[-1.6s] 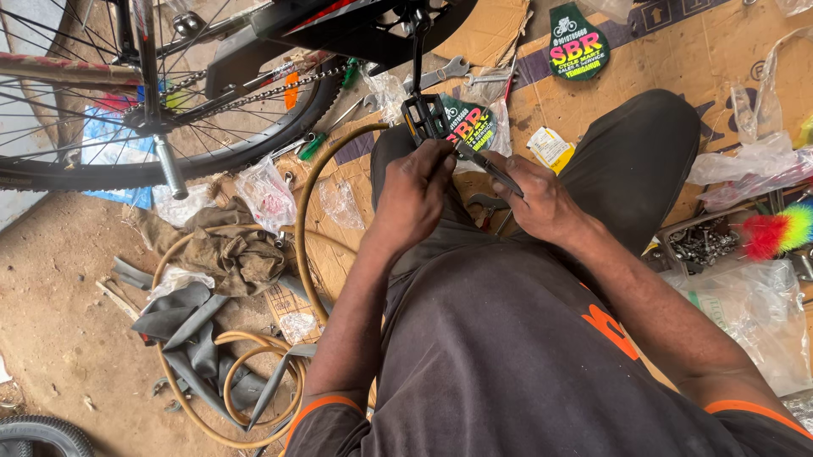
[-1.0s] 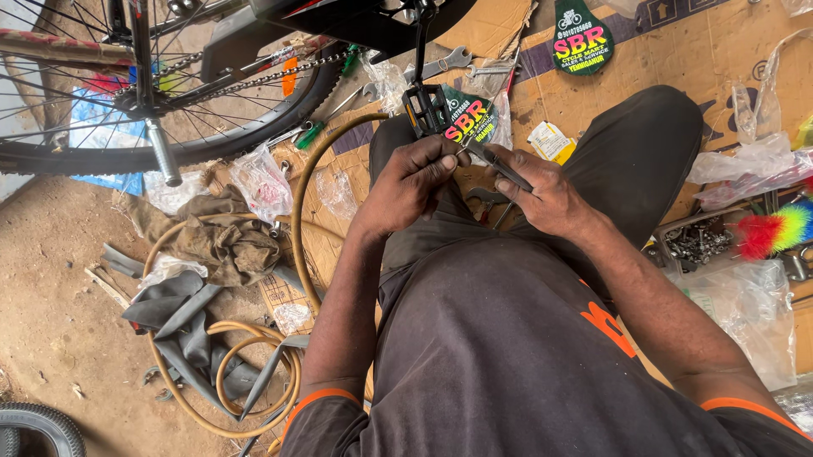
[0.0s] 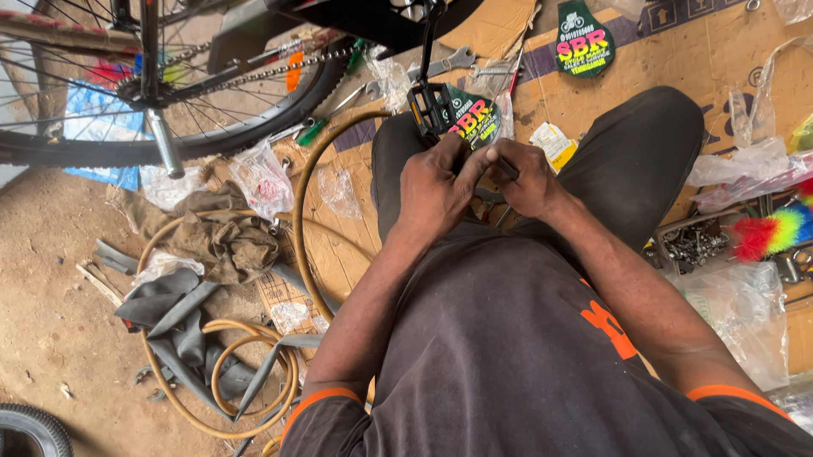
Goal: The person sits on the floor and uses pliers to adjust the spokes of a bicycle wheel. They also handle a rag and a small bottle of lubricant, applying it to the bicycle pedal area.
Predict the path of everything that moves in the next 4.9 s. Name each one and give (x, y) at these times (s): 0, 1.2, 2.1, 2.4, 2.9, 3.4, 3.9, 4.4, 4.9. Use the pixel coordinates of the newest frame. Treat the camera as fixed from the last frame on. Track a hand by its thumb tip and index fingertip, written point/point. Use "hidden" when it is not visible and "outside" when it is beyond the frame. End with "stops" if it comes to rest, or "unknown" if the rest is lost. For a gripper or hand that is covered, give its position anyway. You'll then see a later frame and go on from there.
dark metal pliers: (497, 160) (474, 148) (487, 150) (486, 152) (469, 157) (469, 160) (484, 163) stops
thin metal wire: hidden hidden (456, 127) (455, 130) (454, 134) (452, 137) (451, 141) (451, 137) (449, 147)
left hand: (492, 150)/(461, 168) (440, 142)/(443, 136) (449, 144)/(455, 143) (449, 147)/(455, 136) (433, 151)/(439, 143) (433, 158)/(438, 146) (440, 157)/(448, 148) (441, 155)/(454, 150) (446, 157)/(456, 154)
right hand: (487, 165)/(491, 160) (493, 160)/(490, 148) (491, 177)/(487, 149) (489, 174)/(486, 146) (476, 173)/(478, 171) (473, 173)/(482, 176) (483, 184)/(482, 170) (484, 181)/(482, 155) (484, 186)/(481, 153)

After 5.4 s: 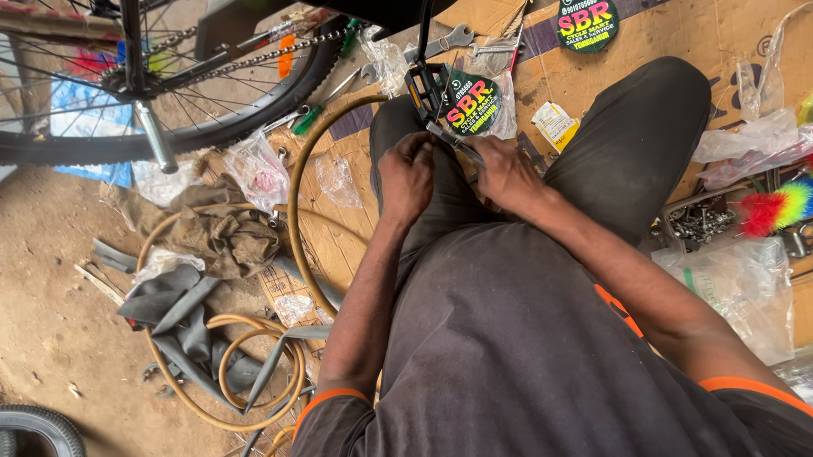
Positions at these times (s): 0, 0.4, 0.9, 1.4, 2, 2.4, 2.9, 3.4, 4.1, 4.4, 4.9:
dark metal pliers: (457, 143) (473, 143) (470, 149) (488, 153) hidden hidden hidden hidden hidden hidden hidden
thin metal wire: (442, 129) (440, 131) hidden hidden hidden (580, 167) (613, 165) (589, 162) (549, 158) (529, 155) (607, 215)
green SBR printed mud flap: (469, 103) (469, 103) (469, 103) (469, 103) (469, 103) (479, 88) (511, 96) (562, 131) (518, 181) (517, 194) (524, 196)
left hand: (425, 143)/(430, 137) (433, 148)/(447, 138) (427, 151)/(436, 135) (442, 158)/(451, 144) (552, 164)/(558, 163) (495, 97)/(468, 98) (500, 85)/(485, 80) (533, 112)/(521, 93) (515, 148)/(514, 129) (513, 155)/(517, 144) (519, 148)/(524, 141)
right hand: (484, 161)/(470, 140) (477, 169)/(476, 147) (477, 172)/(470, 147) (501, 172)/(506, 164) (610, 157)/(609, 136) (656, 115)/(652, 109) (644, 144)/(633, 127) (590, 139)/(578, 111) (545, 162)/(536, 139) (550, 172)/(541, 152) (525, 172)/(535, 163)

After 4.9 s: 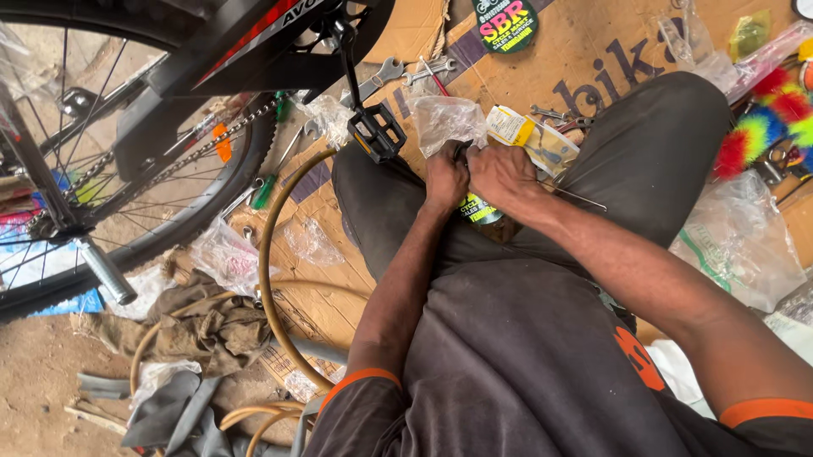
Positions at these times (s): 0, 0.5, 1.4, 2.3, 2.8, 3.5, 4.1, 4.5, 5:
dark metal pliers: hidden hidden (579, 288) (579, 288) (579, 288) (579, 288) (579, 288) (579, 288) (622, 180)
thin metal wire: (559, 190) (543, 191) (502, 192) (481, 206) (470, 214) (428, 154) (460, 191) (419, 195) hidden
green SBR printed mud flap: (475, 190) (487, 183) (465, 233) (442, 100) (455, 54) (462, 57) (465, 49) (423, 58) (444, 120)
left hand: (461, 148)/(464, 140) (466, 151)/(468, 134) (463, 147)/(473, 167) (422, 104)/(395, 83) (377, 99)/(396, 78) (388, 114)/(414, 140) (406, 124)/(425, 135) (365, 73)/(372, 64) (424, 111)/(425, 90)
right hand: (472, 169)/(480, 159) (469, 143)/(476, 139) (509, 197)/(496, 191) (480, 125)/(476, 118) (435, 169)/(428, 178) (432, 160)/(430, 148) (429, 147)/(421, 157) (574, 264)/(557, 217) (626, 221)/(584, 188)

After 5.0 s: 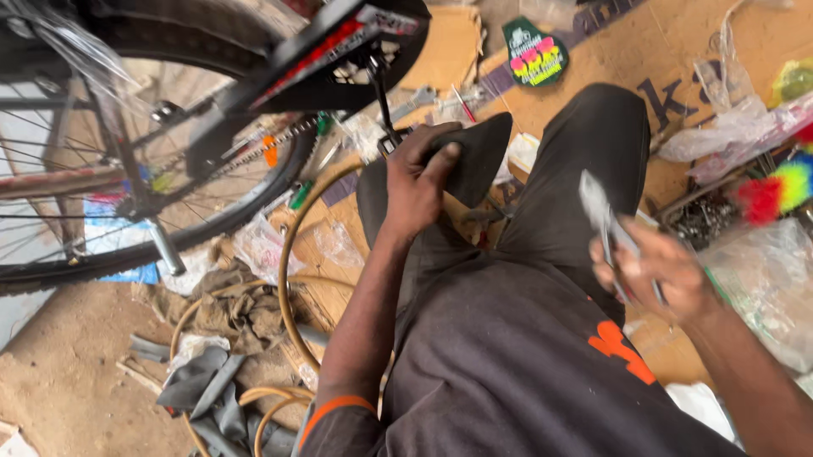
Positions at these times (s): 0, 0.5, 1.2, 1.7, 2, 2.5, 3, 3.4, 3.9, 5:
dark metal pliers: (610, 228) (559, 179) (541, 146) (563, 204) (570, 226) (575, 235) (570, 226) (557, 227) (559, 203) hidden
thin metal wire: hidden hidden (443, 266) (437, 244) (433, 228) (423, 193) (421, 194) (417, 211) (412, 233) hidden
green SBR printed mud flap: (474, 157) (494, 195) (502, 186) (510, 179) (503, 205) (509, 214) (514, 215) (514, 215) (514, 195) (544, 104)
left hand: (457, 147)/(460, 128) (486, 183)/(498, 150) (480, 152)/(479, 131) (473, 172)/(505, 150) (474, 203)/(524, 181) (483, 209)/(537, 197) (488, 214)/(536, 199) (539, 262)/(512, 192) (552, 211)/(516, 171) (529, 75)/(524, 72)
right hand: (640, 266)/(603, 230) (548, 215)/(540, 171) (553, 174)/(551, 131) (565, 247)/(544, 249) (576, 259)/(550, 261) (589, 263)/(556, 262) (585, 260)/(548, 254) (580, 286)/(550, 273) (532, 194)/(534, 180) (541, 172)/(551, 159)

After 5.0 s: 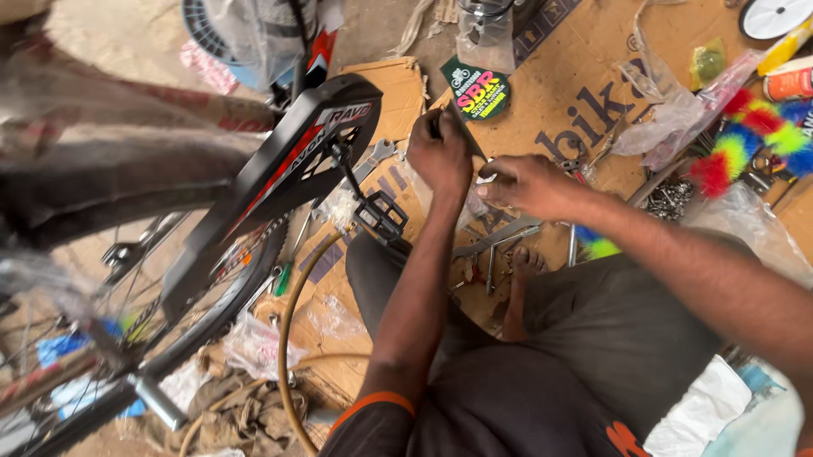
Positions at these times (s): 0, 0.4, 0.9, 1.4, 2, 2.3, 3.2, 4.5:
green SBR printed mud flap: (465, 133) (483, 92) (486, 95) (501, 87) (521, 81) (521, 64) (534, 77) (538, 95)
clear plastic wrapper piece: (486, 43) (486, 43) (486, 43) (486, 43) (486, 43) (556, 21) hidden hidden
left hand: (442, 112)/(439, 110) (451, 50)/(465, 38) (475, 39)/(480, 27) (472, 43)/(480, 30) (483, 60)/(492, 29) (490, 62)/(499, 32) (524, 68)/(502, 41) (539, 80)/(506, 50)
right hand: (483, 195)/(489, 179) (500, 118)/(491, 121) (509, 125)/(509, 112) (573, 81)/(560, 77) (576, 47)/(570, 50) (569, 35)/(573, 20) (580, 53)/(576, 55) (578, 54)/(568, 57)

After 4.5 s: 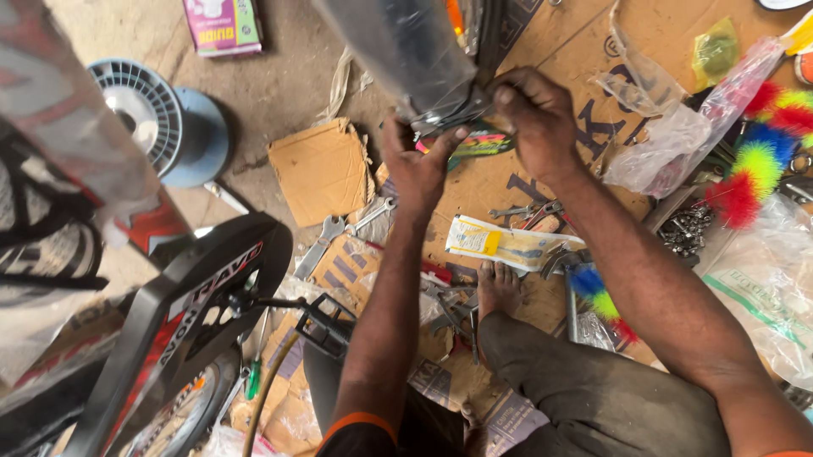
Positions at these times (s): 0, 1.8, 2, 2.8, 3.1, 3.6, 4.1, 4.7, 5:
dark metal pliers: hidden (430, 297) (441, 277) (536, 116) (506, 132) (575, 141) (515, 125) (493, 121) (491, 118)
thin metal wire: hidden hidden hidden (428, 106) (434, 99) (442, 105) (456, 102) (461, 94) (469, 90)
green SBR printed mud flap: (473, 142) hidden hidden (451, 153) (435, 155) (459, 162) (467, 148) (462, 146) (460, 144)
right hand: (500, 90)/(492, 93) (435, 323)/(449, 298) (442, 306)/(433, 275) (502, 166)/(508, 103) (477, 169)/(480, 128) (535, 167)/(543, 144) (516, 173)/(510, 127) (507, 159)/(498, 112) (502, 153)/(496, 109)

